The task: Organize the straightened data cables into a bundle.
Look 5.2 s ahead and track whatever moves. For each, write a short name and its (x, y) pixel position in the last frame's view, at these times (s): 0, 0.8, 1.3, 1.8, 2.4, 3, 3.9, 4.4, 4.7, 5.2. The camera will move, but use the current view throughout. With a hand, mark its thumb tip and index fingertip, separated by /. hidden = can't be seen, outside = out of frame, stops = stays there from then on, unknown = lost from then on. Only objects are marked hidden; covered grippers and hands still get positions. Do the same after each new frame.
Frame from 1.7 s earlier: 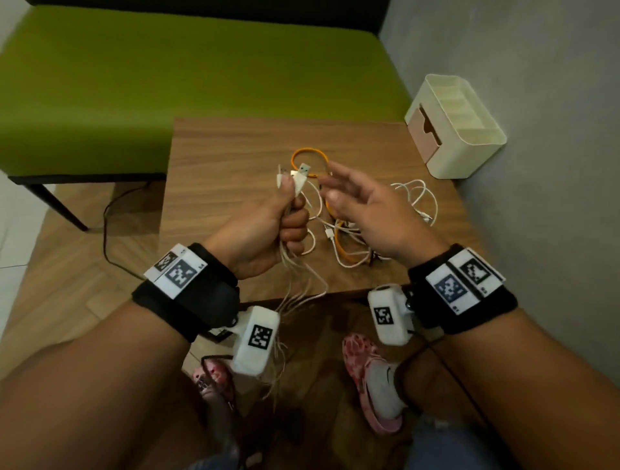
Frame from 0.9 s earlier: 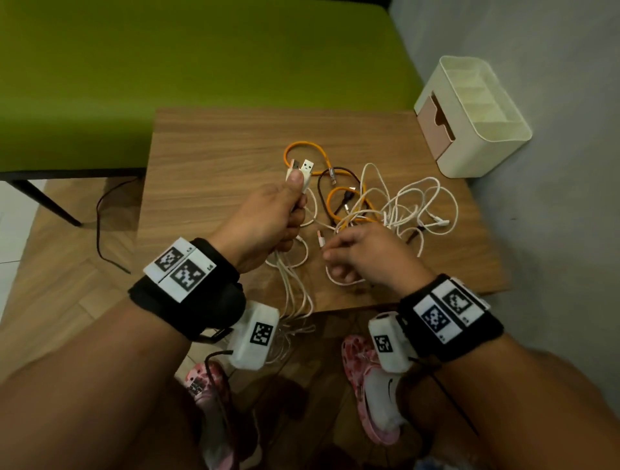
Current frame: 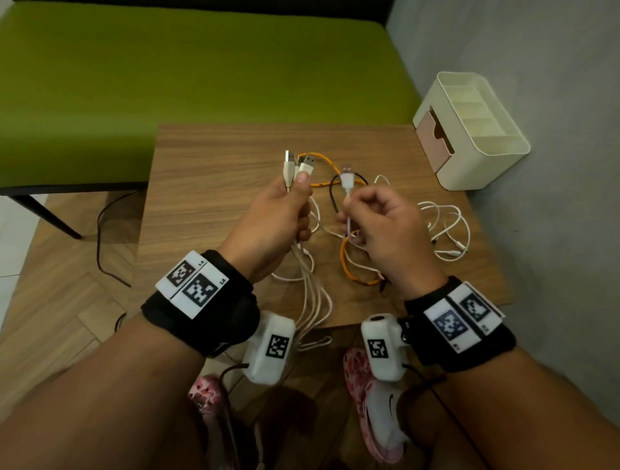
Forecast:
bundle of white data cables: (298, 233) (345, 219) (342, 213) (304, 197) (332, 211) (294, 209) (315, 214) (325, 227) (328, 215) (320, 230)
white data cable: (349, 213) (380, 197) (363, 194) (374, 190) (380, 174) (368, 174) (392, 158) (376, 186) (386, 163) (371, 193)
left hand: (304, 171)/(304, 194) (362, 174)/(360, 189) (347, 158)/(356, 180) (300, 129)/(303, 155) (353, 173)/(348, 192) (308, 146)/(314, 161) (348, 162)/(350, 178) (362, 178)/(365, 184) (359, 164)/(355, 188) (352, 191)/(338, 206)
right hand: (348, 200)/(344, 205) (380, 183)/(378, 191) (367, 193)/(366, 166) (386, 191)/(388, 196) (385, 180)/(386, 183) (387, 181)/(383, 189) (403, 160)/(404, 164) (366, 189)/(363, 189) (376, 176)/(378, 178) (368, 192)/(360, 192)

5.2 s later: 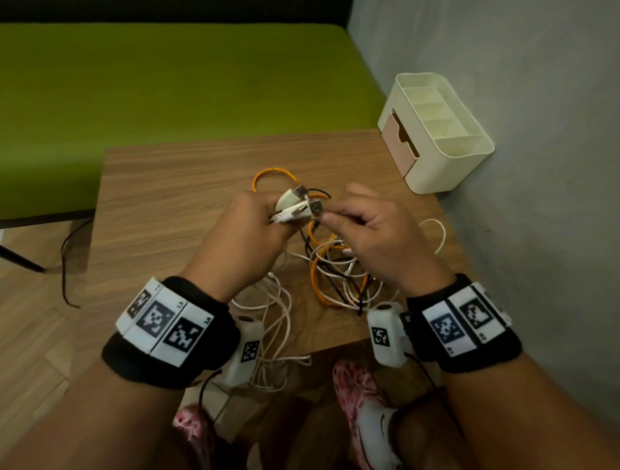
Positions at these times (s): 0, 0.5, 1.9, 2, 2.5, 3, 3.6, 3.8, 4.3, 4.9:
bundle of white data cables: (276, 257) (251, 251) (288, 271) (301, 287) (369, 393) (284, 330) (316, 358) (291, 338) (302, 381) outside
white data cable: (325, 215) (327, 202) (381, 209) (417, 242) (431, 337) (395, 237) (403, 282) (409, 243) (409, 428) hidden
left hand: (307, 212)/(294, 229) (276, 197)/(276, 209) (316, 175)/(323, 204) (345, 176)/(340, 210) (461, 305)/(452, 334) (342, 248)/(325, 280) (385, 283)/(362, 309) (353, 229)/(332, 263) (379, 270)/(341, 289) (518, 366)/(521, 426)
right hand: (324, 212)/(316, 212) (347, 193)/(344, 200) (390, 247)/(375, 260) (411, 276)/(403, 302) (432, 325)/(416, 318) (414, 227)/(410, 239) (400, 264)/(394, 270) (422, 256)/(420, 269) (394, 403)/(408, 404) outside/(424, 400)

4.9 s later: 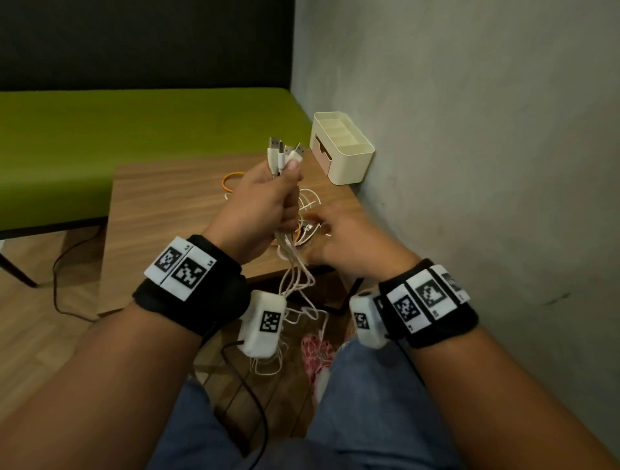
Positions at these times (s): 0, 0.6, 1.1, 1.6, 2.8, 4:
bundle of white data cables: (286, 228) (273, 242) (252, 234) (239, 214) (229, 239) (234, 247)
left hand: (295, 162)/(298, 179) (285, 205)/(293, 209) (265, 205)/(273, 210) (240, 175)/(239, 182) (223, 187)/(219, 202) (219, 181)/(233, 204)
right hand: (297, 255)/(297, 223) (276, 198)/(271, 175) (256, 188)/(245, 173) (241, 169)/(242, 156) (242, 269)/(249, 278) (237, 291)/(241, 286)

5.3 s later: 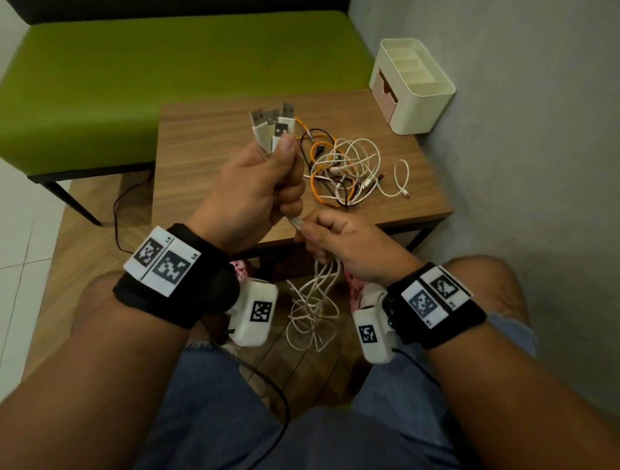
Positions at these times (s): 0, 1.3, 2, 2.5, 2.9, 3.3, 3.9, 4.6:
bundle of white data cables: (293, 213) (246, 205) (303, 226) (291, 217) (285, 195) (288, 192) (284, 187) (283, 187)
white data cable: (353, 167) (353, 167) (353, 167) (328, 164) (339, 166) (338, 170) (338, 172) (353, 179)
left hand: (291, 138)/(293, 158) (258, 131)/(242, 144) (311, 191)/(320, 208) (298, 184)/(299, 202) (294, 158)/(298, 171) (292, 156)/(299, 169) (284, 150)/(293, 165) (282, 148)/(291, 164)
right hand: (303, 225)/(300, 242) (330, 260)/(327, 248) (316, 176)/(302, 159) (324, 146)/(317, 143) (341, 157)/(339, 155) (337, 167)/(335, 160) (338, 155)/(338, 158) (354, 174)/(359, 170)

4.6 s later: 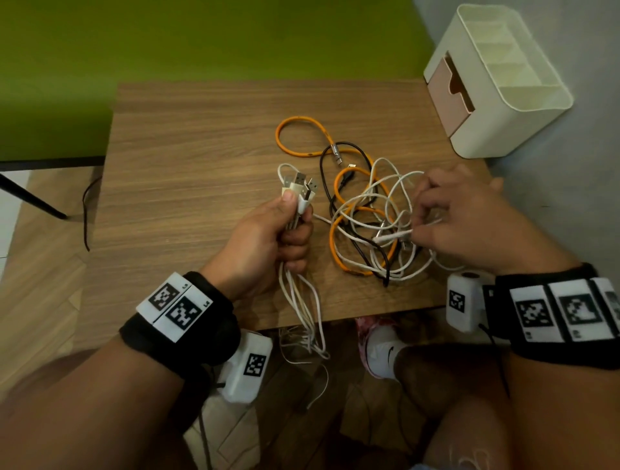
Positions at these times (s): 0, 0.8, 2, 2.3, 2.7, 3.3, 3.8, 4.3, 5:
bundle of white data cables: (291, 257) (329, 243) (280, 232) (305, 260) (261, 239) (304, 246) (307, 237) (306, 251) (254, 216)
white data cable: (395, 228) (346, 207) (351, 201) (369, 199) (372, 168) (357, 216) (375, 176) (365, 187) (337, 164)
left hand: (293, 191)/(306, 218) (327, 163)/(355, 191) (284, 129)/(286, 171) (361, 198)/(340, 232) (294, 167)/(284, 193) (331, 166)/(320, 182) (346, 173)/(338, 192) (338, 200)/(323, 222) (268, 123)/(275, 154)
right hand: (405, 235)/(414, 234) (346, 197)/(351, 207) (365, 189)/(368, 193) (348, 200)/(357, 200) (398, 174)/(399, 186) (357, 218)/(356, 217) (385, 179)/(383, 192) (383, 180)/(377, 184) (359, 185)/(358, 195)

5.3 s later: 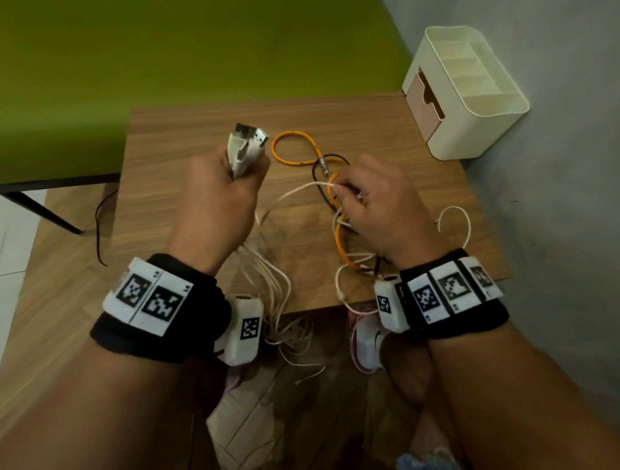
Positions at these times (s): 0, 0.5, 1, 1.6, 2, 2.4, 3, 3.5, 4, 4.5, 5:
bundle of white data cables: (248, 228) (273, 227) (244, 211) (265, 236) (260, 221) (246, 241) (261, 234) (222, 234) (257, 230) (257, 238) (239, 217)
white data cable: (310, 185) (316, 166) (312, 169) (302, 187) (316, 154) (307, 158) (316, 164) (298, 154) (311, 167) (304, 175) (307, 155)
left hand: (263, 154)/(257, 174) (296, 160)/(294, 182) (253, 138)/(263, 162) (278, 168)/(288, 172) (279, 153)/(279, 174) (270, 194)/(269, 208) (285, 172)/(284, 192) (249, 169)/(255, 186) (284, 173)/(281, 189) (279, 187)/(266, 212) (258, 138)/(263, 167)
right hand: (338, 185)/(338, 188) (325, 175)/(325, 181) (330, 172)/(320, 168) (313, 187)/(311, 192) (318, 164)/(316, 169) (327, 160)/(320, 159) (310, 164)/(313, 165) (328, 164)/(320, 162) (313, 172)/(313, 175) (312, 175)/(308, 176) (318, 167)/(322, 176)

